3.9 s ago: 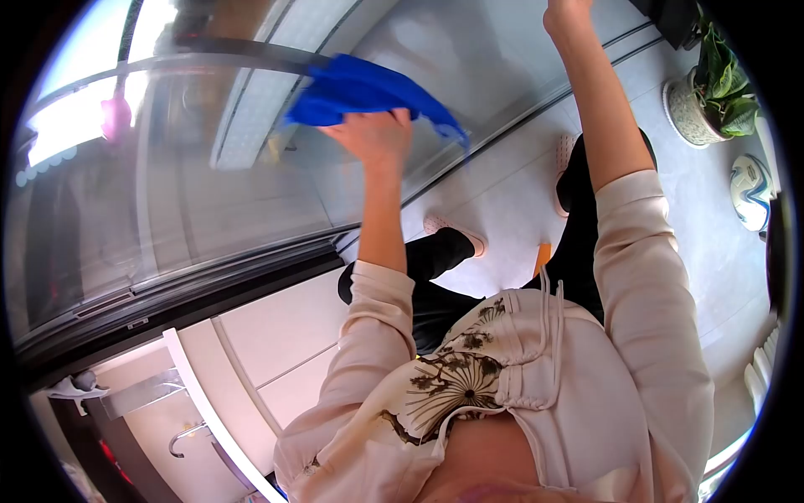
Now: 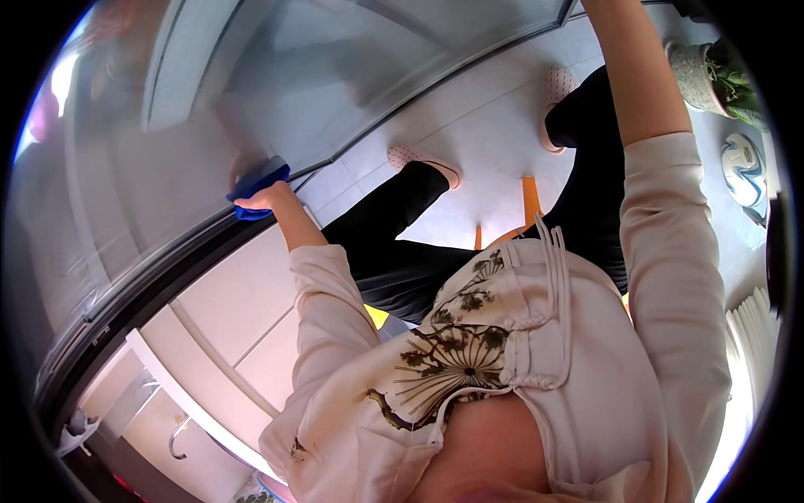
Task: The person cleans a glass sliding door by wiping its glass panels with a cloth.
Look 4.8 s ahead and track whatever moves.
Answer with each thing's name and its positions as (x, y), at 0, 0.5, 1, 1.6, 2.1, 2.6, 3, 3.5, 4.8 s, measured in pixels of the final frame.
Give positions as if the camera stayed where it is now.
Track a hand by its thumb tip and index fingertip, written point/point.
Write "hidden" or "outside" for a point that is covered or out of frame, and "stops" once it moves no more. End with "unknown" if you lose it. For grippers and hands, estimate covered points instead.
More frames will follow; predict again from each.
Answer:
blue cleaning cloth: hidden hidden (448, 58) (389, 61) (371, 53) (474, 66) (415, 182) (435, 103) (438, 80)

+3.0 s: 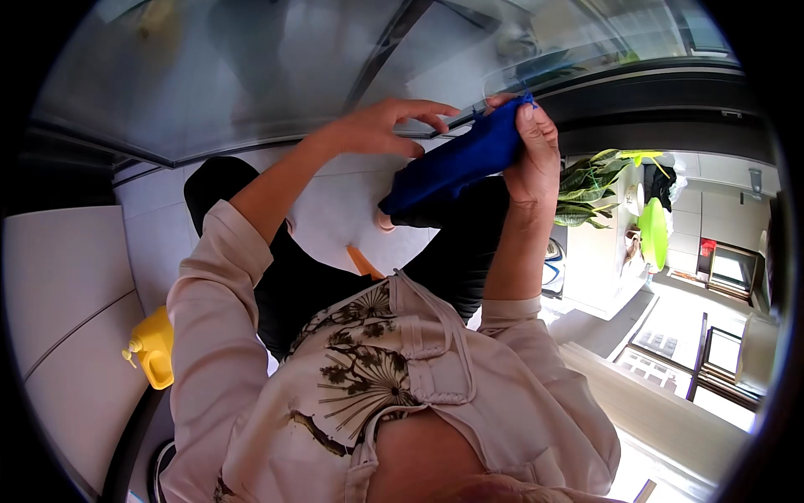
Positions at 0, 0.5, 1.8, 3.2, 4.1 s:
blue cleaning cloth: (461, 158) (454, 131) (404, 124) (373, 134) (433, 164)
left hand: (423, 153)/(453, 114) (390, 125)/(396, 110) (348, 102)/(349, 95) (311, 98)/(305, 87) (390, 223)/(401, 221)
right hand: (524, 103)/(500, 101) (564, 105)/(545, 93) (481, 142)/(474, 135) (468, 148)/(475, 139) (483, 112)/(487, 106)

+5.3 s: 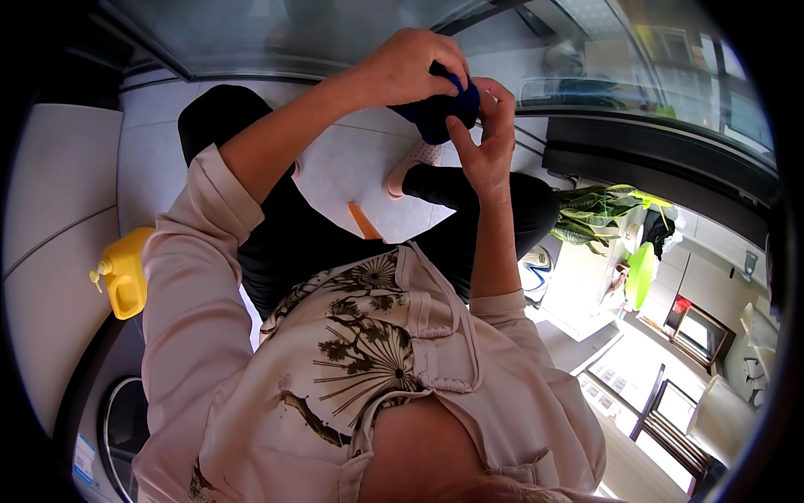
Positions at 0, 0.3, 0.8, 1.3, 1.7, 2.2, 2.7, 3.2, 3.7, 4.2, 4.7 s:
blue cleaning cloth: (442, 108) (436, 110) (414, 101) (404, 112) (429, 93) (400, 114) (458, 93) (454, 106) (457, 111) (470, 95) (468, 96)
left hand: (452, 88)/(459, 85) (451, 86)/(457, 86) (446, 68)/(453, 62) (441, 86)/(446, 81) (431, 64)/(440, 58) (428, 60)/(433, 50) (445, 56)/(454, 48) (442, 100)/(440, 56) (443, 97)/(447, 36) (446, 113)/(494, 76) (448, 116)/(498, 88)
right hand: (449, 121)/(473, 82) (430, 134)/(462, 96) (448, 133)/(459, 112) (437, 153)/(436, 131) (460, 144)/(458, 124) (439, 167)/(448, 149) (497, 124)/(519, 120) (497, 124)/(513, 100) (494, 130)/(519, 94) (484, 107)/(483, 100) (476, 108)/(476, 103)

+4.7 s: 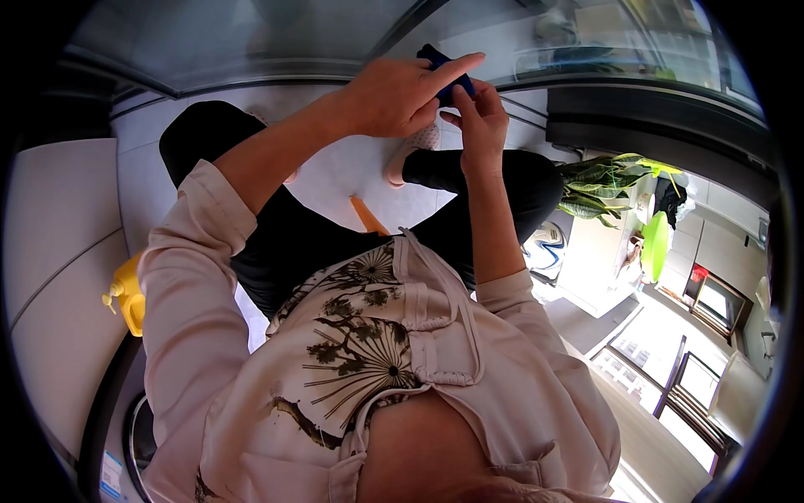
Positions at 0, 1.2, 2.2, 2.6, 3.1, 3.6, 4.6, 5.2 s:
blue cleaning cloth: (447, 75) (430, 99) (436, 82) (419, 87) (428, 106) (447, 81) hidden hidden
left hand: (428, 99)/(476, 62) (434, 90)/(426, 70) (417, 57)/(422, 17) (417, 71)/(434, 35) (392, 99)/(414, 86) (453, 75)/(444, 56) (461, 107)/(474, 93) (458, 93)/(462, 82)
right hand: (459, 86)/(459, 81) (449, 85)/(450, 73) (492, 90)/(467, 80) (443, 121)/(460, 81) (437, 134)/(442, 109) (493, 98)/(505, 89) unknown

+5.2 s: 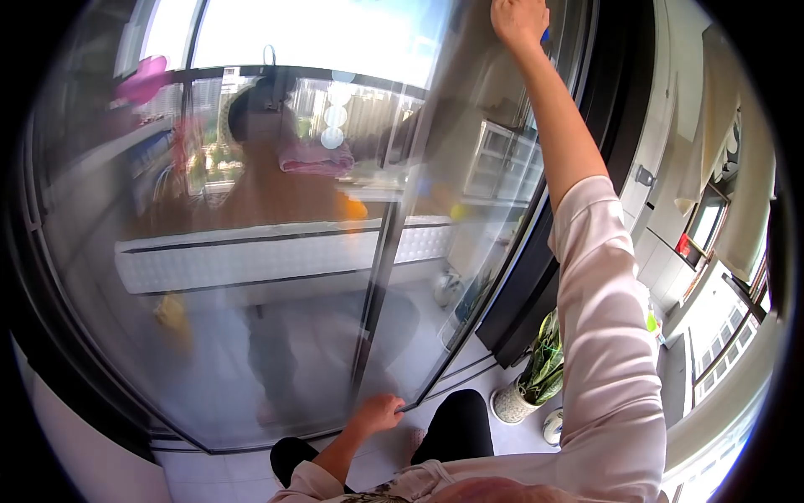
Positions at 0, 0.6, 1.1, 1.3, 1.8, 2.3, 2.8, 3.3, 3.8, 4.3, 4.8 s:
blue cleaning cloth: (544, 34) (382, 288) (504, 149) (544, 103) (524, 149) (391, 294) (511, 187) (454, 333) (436, 360) (311, 172) (439, 304)
left hand: (402, 413)/(401, 404) (378, 424)/(378, 417) (377, 424)/(375, 418) (376, 424)/(374, 419) (372, 430)/(369, 421) (374, 428)/(372, 425) (372, 428)/(368, 421) (369, 431)/(367, 424) (406, 383)/(414, 368) (330, 188)/(307, 161) (427, 314)/(454, 305)
right hand: outside (400, 301)/(361, 302) (535, 53)/(556, 38) (525, 126)/(550, 105) (506, 166)/(533, 142) (393, 321)/(371, 307) (496, 200)/(528, 175) (438, 325)/(460, 319) (451, 364)/(427, 358) (488, 317)/(499, 308) (477, 317)/(468, 316)

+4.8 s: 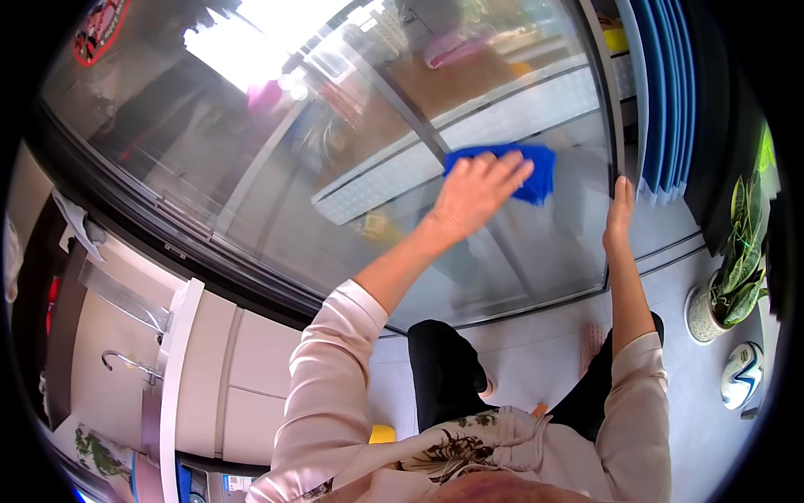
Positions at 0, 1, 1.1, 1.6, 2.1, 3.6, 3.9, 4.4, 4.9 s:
blue cleaning cloth: (506, 171) (558, 203) (552, 195) (508, 77) (451, 150) (456, 224) (202, 195) (378, 163) (221, 244)
left hand: (495, 186)/(528, 168) (552, 207)/(574, 194) (545, 201)/(567, 188) (590, 130)/(614, 98) (422, 155)/(454, 131) (442, 226)/(456, 208) (229, 198)/(209, 201) (371, 179)/(371, 150) (241, 247)/(228, 251)
right hand: (622, 179)/(620, 176) (642, 185)/(619, 173) (643, 185)/(620, 174) (638, 183)/(620, 174) (638, 184)/(621, 176) (626, 184)/(626, 177) (622, 185)/(624, 179) (617, 183)/(623, 179) (618, 190)/(619, 184)

